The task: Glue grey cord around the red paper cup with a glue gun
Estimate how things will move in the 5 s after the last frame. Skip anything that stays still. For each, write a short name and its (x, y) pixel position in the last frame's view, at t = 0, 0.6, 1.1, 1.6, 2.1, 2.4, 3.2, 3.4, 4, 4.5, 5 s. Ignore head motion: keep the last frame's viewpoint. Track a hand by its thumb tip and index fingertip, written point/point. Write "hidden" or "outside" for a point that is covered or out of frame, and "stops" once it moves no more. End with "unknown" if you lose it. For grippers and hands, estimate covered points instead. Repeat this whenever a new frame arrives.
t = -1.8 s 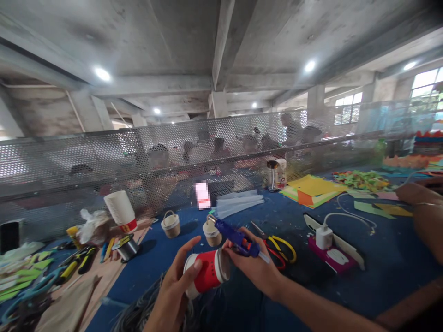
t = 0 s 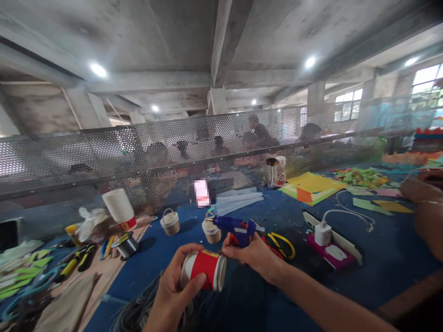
red paper cup: (204, 270) (203, 271) (203, 270) (197, 263) (188, 261) (183, 254) (176, 251) (177, 251) (178, 250) stops
blue glue gun: (235, 229) (234, 229) (240, 224) (240, 226) (242, 225) (233, 248) (226, 254) (226, 253) (226, 252) (227, 251) (228, 249)
grey cord: (222, 269) (221, 267) (223, 265) (221, 263) (220, 261) (207, 270) (196, 269) stops
left hand: (207, 269)/(198, 250) (207, 269)/(197, 253) (206, 268)/(198, 253) (201, 262)/(192, 248) (193, 257)/(183, 247) (189, 255)/(175, 245) (182, 254)/(171, 245) (182, 254)/(171, 246) (184, 254)/(173, 246) (184, 255)/(175, 246) (186, 257)/(177, 249)
right hand: (222, 249)/(226, 248) (223, 251)/(226, 249) (226, 246)/(231, 243) (226, 249)/(230, 247) (230, 233)/(228, 238) (221, 264)/(224, 258) (221, 272)/(229, 271) (223, 275)/(226, 269) (222, 273)/(226, 267) (221, 267)/(235, 266) (221, 267)/(233, 265)

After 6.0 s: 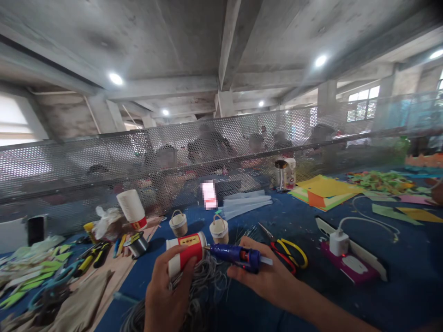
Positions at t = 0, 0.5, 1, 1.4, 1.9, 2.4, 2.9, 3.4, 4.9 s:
red paper cup: (186, 253) (187, 253) (188, 253) (189, 253) (190, 253) (191, 254) (194, 255) (194, 254) (197, 257)
blue glue gun: (236, 255) (236, 255) (238, 253) (239, 252) (239, 250) (241, 247) (243, 244) (250, 227) (247, 242)
grey cord: (206, 273) (207, 273) (208, 272) (209, 272) (211, 271) (213, 272) (216, 272) (214, 275) (218, 278)
left hand: (192, 258)/(181, 249) (193, 258)/(183, 249) (193, 259)/(184, 250) (194, 261)/(187, 252) (194, 266)/(189, 258) (198, 270)/(199, 262) (201, 273)/(204, 267) (197, 262)/(190, 253) (202, 260)/(192, 248)
right hand: (230, 273)/(244, 267) (229, 272)/(244, 266) (231, 272)/(244, 266) (230, 271)/(245, 265) (231, 266)/(243, 262) (231, 264)/(242, 261) (233, 258)/(240, 254) (257, 237)/(252, 223) (256, 248)/(251, 236)

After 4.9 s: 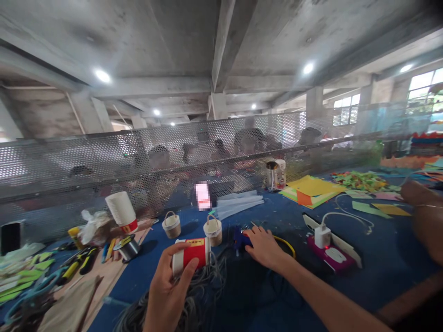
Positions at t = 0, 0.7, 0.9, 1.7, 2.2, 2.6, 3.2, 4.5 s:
red paper cup: (192, 255) (191, 254) (190, 254) (189, 253) (205, 264) (207, 269) (207, 269) (209, 273)
blue glue gun: (240, 240) (248, 235) stops
grey cord: (213, 274) (210, 271) (210, 272) (213, 264) (225, 260) (226, 263) (225, 262) (228, 272)
left hand: (197, 257)/(187, 247) (195, 257)/(184, 247) (196, 257)/(185, 247) (194, 256)/(182, 247) (209, 267)/(202, 255) (211, 270)/(204, 256) (210, 268)/(202, 258) (209, 277)/(203, 266)
right hand: (248, 246)/(244, 234) (215, 275)/(215, 267) (215, 279)/(215, 277) (214, 270)/(218, 268) (228, 242)/(228, 244) (229, 242)/(229, 245) (228, 246)/(229, 248) (229, 256)/(229, 257)

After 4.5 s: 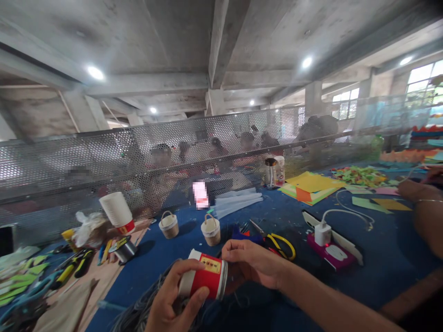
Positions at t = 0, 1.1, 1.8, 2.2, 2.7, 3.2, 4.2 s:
red paper cup: (205, 276) (203, 274) (203, 275) (204, 276) (204, 277) (205, 277) (193, 263)
grey cord: (225, 275) (220, 276) (221, 276) (222, 278) (222, 278) (223, 277) (217, 265)
left hand: (205, 281)/(199, 269) (212, 271)/(203, 252) (211, 273)/(203, 256) (211, 276)/(203, 258) (209, 280)/(202, 260) (211, 279)/(204, 263) (201, 259)/(193, 250)
right hand: (226, 258)/(227, 258) (220, 261)/(223, 259) (222, 263)/(226, 261) (220, 264)/(226, 262) (221, 265)/(228, 262) (224, 263)/(226, 261) (227, 243)/(225, 253)

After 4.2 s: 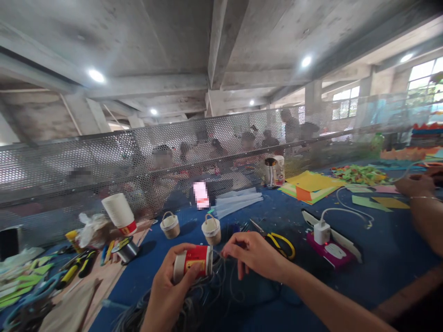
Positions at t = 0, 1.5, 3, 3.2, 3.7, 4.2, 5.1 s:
red paper cup: (194, 262) (187, 257) (184, 250) stops
blue glue gun: (237, 231) (247, 204) (231, 243) (231, 243) (231, 241) (232, 240) (233, 237)
grey cord: (217, 264) (209, 275) (204, 274) (204, 274) (204, 273) (205, 273) (207, 271)
left hand: (201, 258)/(193, 249) (194, 256)/(184, 247) (191, 258)/(179, 264) (191, 258)/(179, 264) (192, 259)/(181, 267) (193, 261)/(183, 269) (191, 266)/(190, 275)
right hand: (227, 242)/(225, 252) (243, 223)/(239, 219) (228, 255)/(234, 254) (228, 255)/(234, 253) (228, 253)/(235, 253) (229, 251)/(235, 251) (230, 250)/(233, 247)

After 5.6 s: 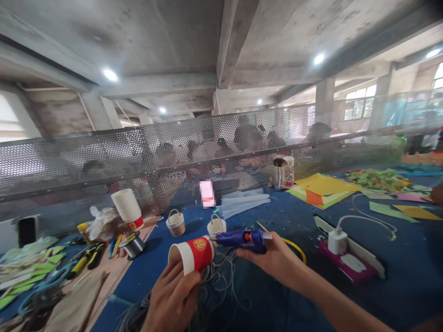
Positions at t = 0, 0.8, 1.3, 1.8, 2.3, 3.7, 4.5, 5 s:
red paper cup: (192, 255) (197, 252) (208, 260) (213, 266) (213, 267) (214, 270) (210, 272) (209, 270)
blue glue gun: (242, 240) (242, 238) (247, 237) (246, 236) (244, 236) (244, 228) (237, 240) (238, 239)
grey cord: (215, 274) (219, 267) (228, 268) (231, 271) (231, 271) (234, 271) (228, 276) (228, 275)
left hand: (197, 274)/(202, 282) (204, 268)/(196, 273) (214, 272)/(206, 279) (216, 278)/(206, 283) (216, 280)/(206, 287) (214, 288)/(211, 293) (213, 267)/(203, 243) (211, 270)/(201, 247)
right hand: (238, 252)/(240, 248) (225, 260)/(231, 257) (231, 252)/(237, 251) (232, 250)/(237, 250) (231, 251)/(236, 251) (230, 255)/(236, 253) (230, 259)/(232, 258) (228, 258)/(231, 258)

